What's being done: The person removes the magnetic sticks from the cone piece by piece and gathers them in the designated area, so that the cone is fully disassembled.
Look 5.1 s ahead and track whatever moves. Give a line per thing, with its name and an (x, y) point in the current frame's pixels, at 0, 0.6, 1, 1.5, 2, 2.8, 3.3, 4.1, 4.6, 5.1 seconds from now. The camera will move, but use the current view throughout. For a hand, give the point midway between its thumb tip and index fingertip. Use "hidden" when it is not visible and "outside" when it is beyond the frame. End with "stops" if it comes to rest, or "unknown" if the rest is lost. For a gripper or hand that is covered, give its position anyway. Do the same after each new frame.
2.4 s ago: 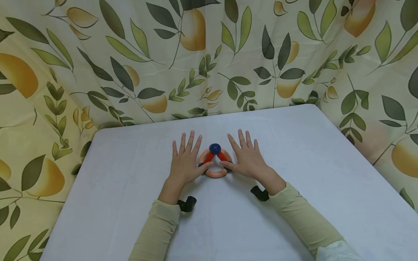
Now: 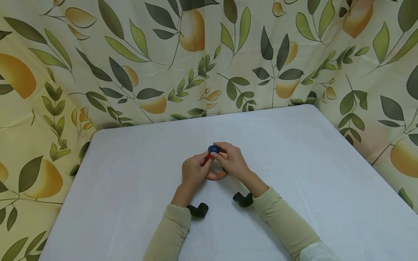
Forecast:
curved peach magnetic stick: (216, 176) (216, 176) (216, 176) (209, 178) (206, 181) (213, 178) stops
blue magnetic ball: (226, 169) (226, 169) (226, 169) (223, 173) (221, 178) (224, 173) stops
left hand: (219, 155) (217, 155) (216, 156) (215, 157) (212, 158) (218, 165) (228, 164) (232, 160) (220, 147) (224, 144)

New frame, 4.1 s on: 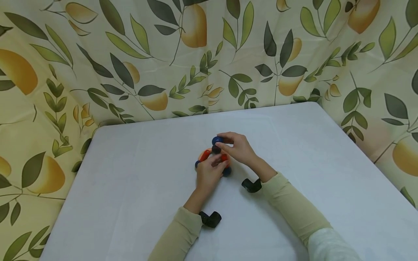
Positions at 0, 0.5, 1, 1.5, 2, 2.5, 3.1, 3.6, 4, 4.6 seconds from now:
blue magnetic ball: (217, 141) (218, 141) (219, 141) (220, 141) (228, 136) (238, 137) (240, 139) stops
left hand: (233, 158) (221, 145) (226, 142) (228, 143) (228, 143) (228, 143) (226, 143) (228, 162) (236, 166) (236, 163)
right hand: (224, 141) (224, 140) (225, 140) (227, 140) (236, 134) (245, 135) (248, 137) (251, 133) (241, 146) (231, 156)

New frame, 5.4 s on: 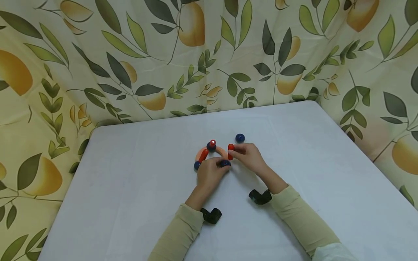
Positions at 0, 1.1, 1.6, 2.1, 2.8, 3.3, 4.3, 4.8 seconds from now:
straight red magnetic stick: (231, 152) (244, 158) stops
left hand: (235, 162) (235, 162) (235, 162) (231, 160) (211, 158) (208, 160) stops
right hand: (236, 151) (251, 154) (252, 154) (253, 149) (226, 155) (213, 156) (212, 152) (215, 151)

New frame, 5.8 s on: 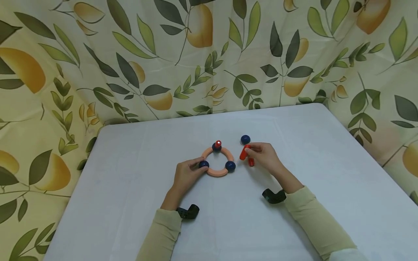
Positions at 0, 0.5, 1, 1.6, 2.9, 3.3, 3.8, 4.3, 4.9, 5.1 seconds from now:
straight red magnetic stick: (244, 153) (258, 156) (257, 159) (255, 159) hidden (255, 157) stops
straight red magnetic stick: (218, 144) (218, 144) (218, 144) (218, 144) (218, 144) (218, 144) (216, 147) (217, 147) (229, 147) (238, 148)
left hand: (213, 163) (213, 163) (213, 163) (213, 163) (215, 166) (216, 158) (221, 147) stops
right hand: (253, 148) (267, 151) (264, 155) (262, 155) (247, 148) (231, 148) (223, 146) (223, 147) (236, 146) (245, 146)

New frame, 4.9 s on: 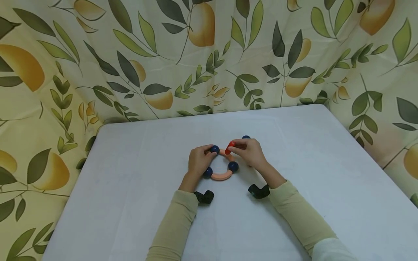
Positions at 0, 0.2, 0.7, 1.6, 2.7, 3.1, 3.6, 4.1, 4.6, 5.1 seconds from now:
straight red magnetic stick: (230, 148) (239, 149) (260, 151) (265, 161) stops
left hand: (222, 148) (222, 148) (222, 148) (222, 148) (232, 163) (235, 173) (235, 175) (236, 175) (236, 178) (226, 172)
right hand: (237, 146) (246, 146) (268, 148) (270, 157) (268, 147) (248, 157) (240, 165) (240, 166) (241, 163) (235, 170)

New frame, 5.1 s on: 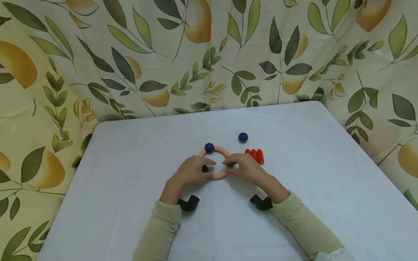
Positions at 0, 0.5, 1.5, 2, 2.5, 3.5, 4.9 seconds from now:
curved peach magnetic stick: (218, 176) (216, 178) (269, 155) (270, 158) (268, 157) (264, 155) (264, 155)
blue magnetic ball: (231, 163) (231, 163) (231, 163) (231, 163) (231, 163) (230, 158) (224, 151)
blue magnetic ball: (205, 170) (203, 171) (204, 171) (204, 171) (204, 171) (208, 173) (214, 174)
blue magnetic ball: (209, 148) (209, 148) (209, 148) (209, 148) (209, 148) (206, 150) (200, 154)
curved peach magnetic stick: (221, 151) (221, 151) (221, 151) (221, 151) (221, 151) (219, 150) (212, 148)
curved peach magnetic stick: (202, 154) (202, 154) (202, 154) (202, 154) (202, 154) (200, 157) (204, 171)
left hand: (223, 169) (215, 171) stops
right hand: (232, 167) (228, 178) (279, 158) (281, 161) (277, 161) (258, 158) (217, 175)

